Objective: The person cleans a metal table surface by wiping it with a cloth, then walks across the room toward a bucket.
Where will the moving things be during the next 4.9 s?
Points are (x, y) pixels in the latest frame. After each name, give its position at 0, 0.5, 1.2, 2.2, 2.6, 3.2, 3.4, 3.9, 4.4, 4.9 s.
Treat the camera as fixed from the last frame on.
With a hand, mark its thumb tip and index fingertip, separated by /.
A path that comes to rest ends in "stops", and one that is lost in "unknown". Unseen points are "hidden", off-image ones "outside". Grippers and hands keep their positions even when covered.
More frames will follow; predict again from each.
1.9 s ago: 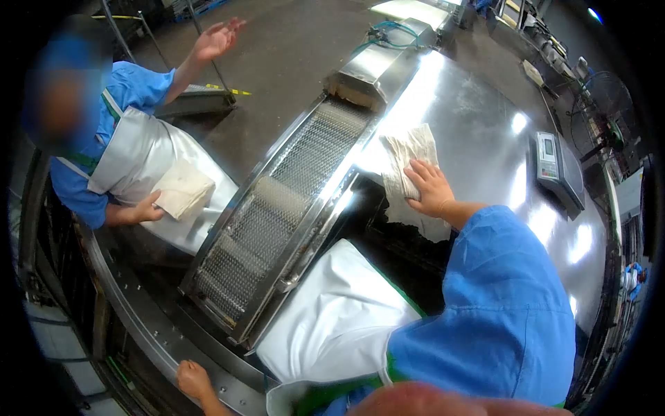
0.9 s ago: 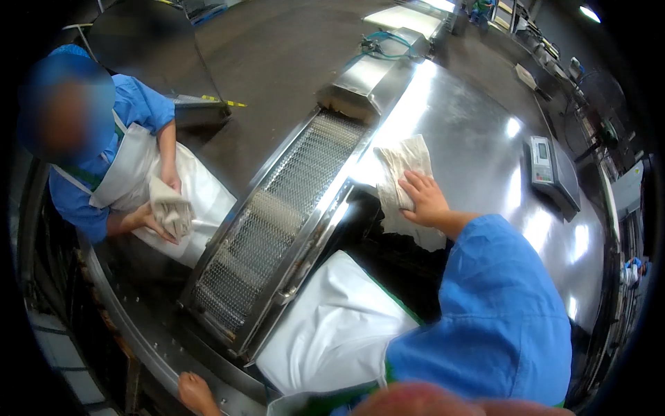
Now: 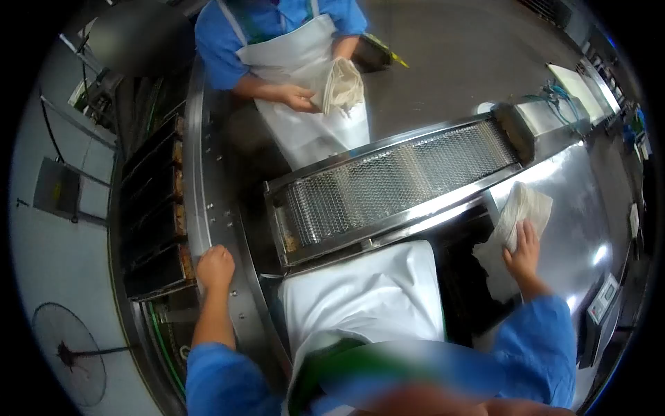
left hand: (223, 251)/(222, 257) (220, 251)/(220, 255) (221, 251)/(218, 256) (222, 251)/(221, 254) (233, 255)/(230, 240) (237, 258)/(236, 249) (236, 258)/(235, 250) (236, 257)/(235, 250) (235, 257)/(235, 251) (240, 254)/(239, 249)

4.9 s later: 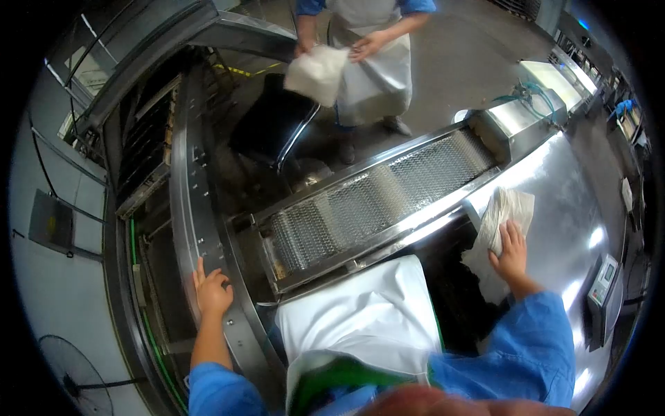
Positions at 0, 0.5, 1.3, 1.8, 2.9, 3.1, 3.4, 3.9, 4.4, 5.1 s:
off-white wiping cloth: (501, 237) (495, 245) (494, 246) (496, 242) hidden hidden (508, 236) (512, 244) stops

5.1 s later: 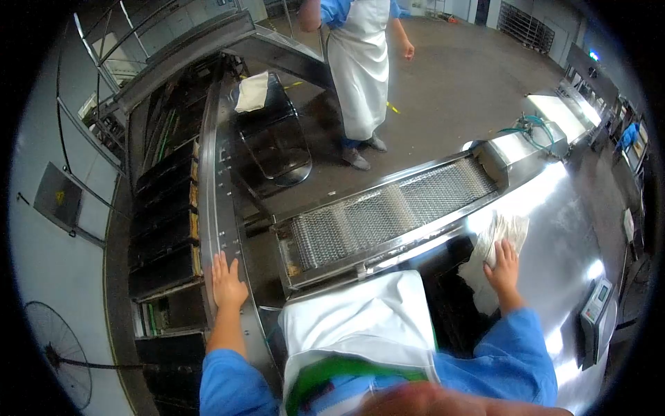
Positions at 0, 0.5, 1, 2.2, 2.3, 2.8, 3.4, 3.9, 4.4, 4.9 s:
off-white wiping cloth: (495, 254) (496, 255) (494, 253) (495, 252) (495, 252) (494, 245) (493, 243) (507, 272) stops
left hand: (242, 283)/(235, 260) (242, 282)/(241, 277) (240, 280)/(242, 280) (241, 281)/(241, 280) (240, 281)/(241, 280) (241, 279)/(238, 270) (243, 278)/(237, 271) (243, 277)/(239, 272) (242, 280)/(240, 278) (243, 280)/(240, 278)
right hand: (488, 266)/(499, 242) (487, 267)/(498, 244) (486, 267)/(498, 244) (484, 266)/(497, 242) (483, 266)/(497, 242) (480, 259)/(494, 236) (491, 256)/(495, 243) (507, 284)/(519, 268) (506, 285)/(514, 279) (509, 279)/(511, 278)

